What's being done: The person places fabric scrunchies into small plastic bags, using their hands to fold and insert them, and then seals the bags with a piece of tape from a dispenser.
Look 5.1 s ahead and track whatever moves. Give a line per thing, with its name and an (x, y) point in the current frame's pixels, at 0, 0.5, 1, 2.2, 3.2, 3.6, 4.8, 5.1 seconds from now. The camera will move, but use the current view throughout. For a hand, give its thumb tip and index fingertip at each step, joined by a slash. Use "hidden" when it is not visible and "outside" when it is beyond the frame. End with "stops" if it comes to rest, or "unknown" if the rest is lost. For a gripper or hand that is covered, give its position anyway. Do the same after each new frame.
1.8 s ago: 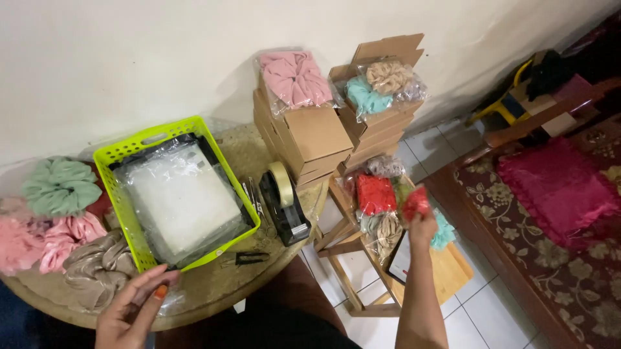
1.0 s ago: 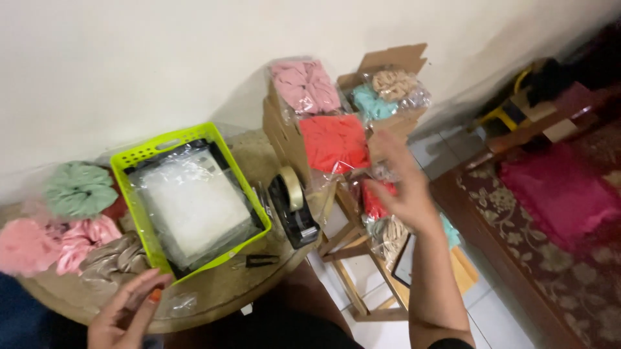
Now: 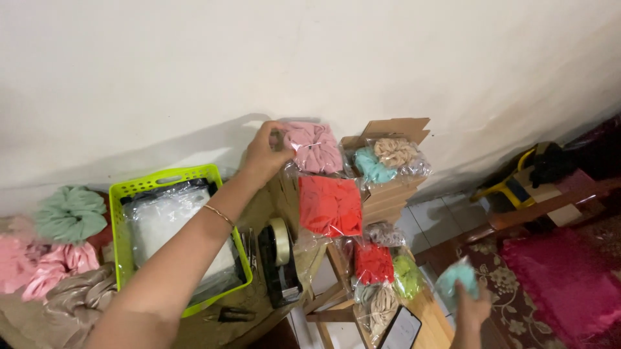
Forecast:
turquoise scrunchie in clear plastic bag: (456, 281) (344, 162) (321, 161) stops
sage green scrunchie: (71, 214) (71, 214) (71, 214) (71, 214) (71, 214) (71, 214) (164, 306) (171, 279)
black thread snips: (235, 315) (235, 315) (235, 315) (235, 315) hidden hidden (186, 286) (198, 259)
left hand: (292, 155)/(287, 134) (285, 157)/(279, 146) (295, 158)/(274, 116) (35, 330)/(27, 292) (24, 329)/(26, 306) (38, 220)/(11, 214) (84, 331)/(72, 296) (137, 304)/(133, 265)
right hand: (457, 281)/(482, 284) (337, 169)/(358, 129) (339, 224)/(364, 161) outside (214, 335)/(208, 321) (223, 323)/(216, 309) (167, 294)/(166, 275) (184, 261)/(183, 245)

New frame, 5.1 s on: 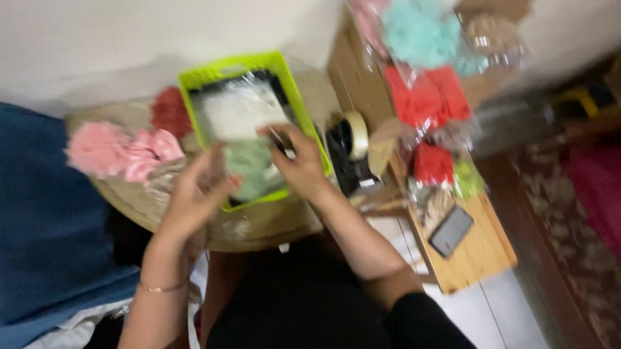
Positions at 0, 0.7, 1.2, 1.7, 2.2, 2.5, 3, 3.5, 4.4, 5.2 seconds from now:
sage green scrunchie: (247, 168) (291, 146) (286, 157) (291, 159) (262, 167) (262, 170) (237, 142) (240, 144) (246, 152) (237, 151)
black thread snips: (282, 143) (325, 133) (325, 137) (332, 137) (306, 150) (293, 142) (269, 156) (273, 158) stops
left hand: (235, 182)/(224, 146) (123, 281)/(106, 270) (198, 279)/(191, 274) (212, 277)/(208, 273) (216, 219)/(181, 162) (256, 167)/(244, 123) (247, 156)/(228, 113) (244, 153)/(229, 115) (238, 150)/(220, 115) (253, 154)/(241, 118)
right hand: (267, 147)/(266, 129) (305, 132)/(314, 118) (301, 143)/(309, 127) (308, 144)/(317, 130) (275, 149)/(287, 129) (272, 146)/(279, 126) (261, 151)/(252, 138) (265, 153)/(250, 141) (271, 150)/(256, 137) (270, 157)/(258, 148)

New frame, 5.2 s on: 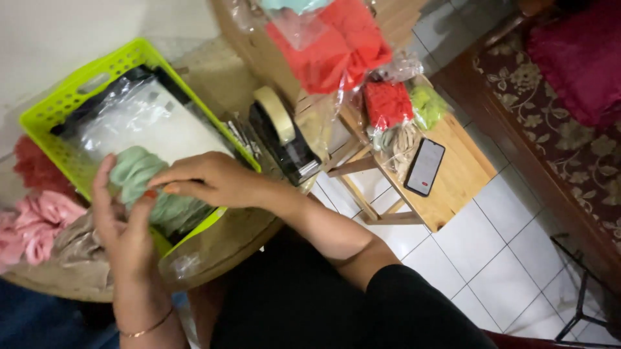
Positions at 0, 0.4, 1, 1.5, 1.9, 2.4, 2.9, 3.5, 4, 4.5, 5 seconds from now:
black thread snips: (184, 181) (186, 179) (193, 168) (189, 178) (181, 199) (186, 183) (185, 187) (188, 195) (184, 198) (197, 178) (183, 190)
left hand: (149, 192)/(111, 157) (154, 188)/(105, 154) (152, 189)/(102, 153) (159, 197)/(108, 158) (144, 196)/(120, 156) (154, 200)/(111, 156) (148, 196)/(113, 157) (174, 197)/(127, 161) (146, 199)/(114, 164) (157, 202)/(111, 160) (154, 198)/(109, 160)
right hand: (169, 190)/(148, 186) (171, 189)/(147, 177) (176, 176)/(158, 164) (181, 180)/(156, 173) (168, 201)/(144, 200) (172, 190)/(153, 185) (172, 192)/(152, 189) (171, 203)/(153, 201) (168, 202)/(148, 199) (185, 179)/(174, 184) (165, 193)/(146, 191)

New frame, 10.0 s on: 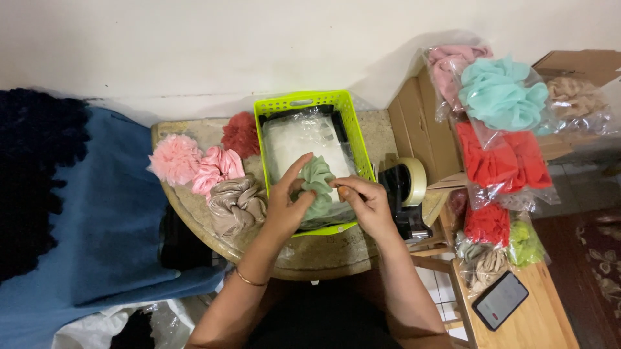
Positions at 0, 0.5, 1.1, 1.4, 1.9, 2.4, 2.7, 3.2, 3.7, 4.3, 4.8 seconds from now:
black thread snips: (352, 192) (354, 189) (349, 195) (345, 198) (353, 190) (341, 197) (344, 193) (355, 186) (349, 196) (340, 199) (356, 192)
right hand: (341, 186)/(330, 183) (344, 187)/(335, 180) (337, 193)/(326, 186) (331, 196)/(320, 188) (342, 186)/(332, 176) (331, 195)/(321, 187) (332, 187)/(322, 180) (348, 184)/(339, 168) (335, 192)/(327, 178) (328, 196)/(318, 185) (345, 185)/(335, 184)

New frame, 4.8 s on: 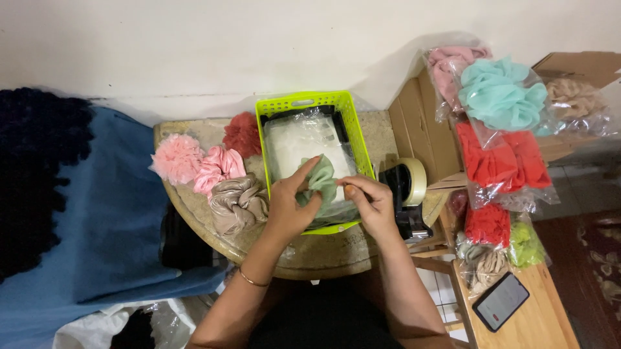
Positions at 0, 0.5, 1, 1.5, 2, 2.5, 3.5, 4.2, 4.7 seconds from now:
black thread snips: (357, 191) (344, 196) (353, 193) (358, 193) (345, 196) (355, 195) (352, 193) (359, 194) (359, 191)
left hand: (317, 193)/(318, 156) (318, 190)/(316, 156) (322, 192)/(318, 153) (323, 196)/(320, 159) (318, 190)/(311, 148) (319, 194)/(310, 151) (330, 199)/(323, 154) (318, 189)/(309, 149) (328, 203)/(318, 156)
right hand: (346, 184)/(336, 183) (333, 193)/(323, 189) (342, 191)/(333, 183) (345, 188)/(335, 185) (334, 195)/(325, 187) (340, 189)/(331, 188) (331, 187)/(334, 190) (349, 191)/(331, 180) (341, 186)/(335, 176)

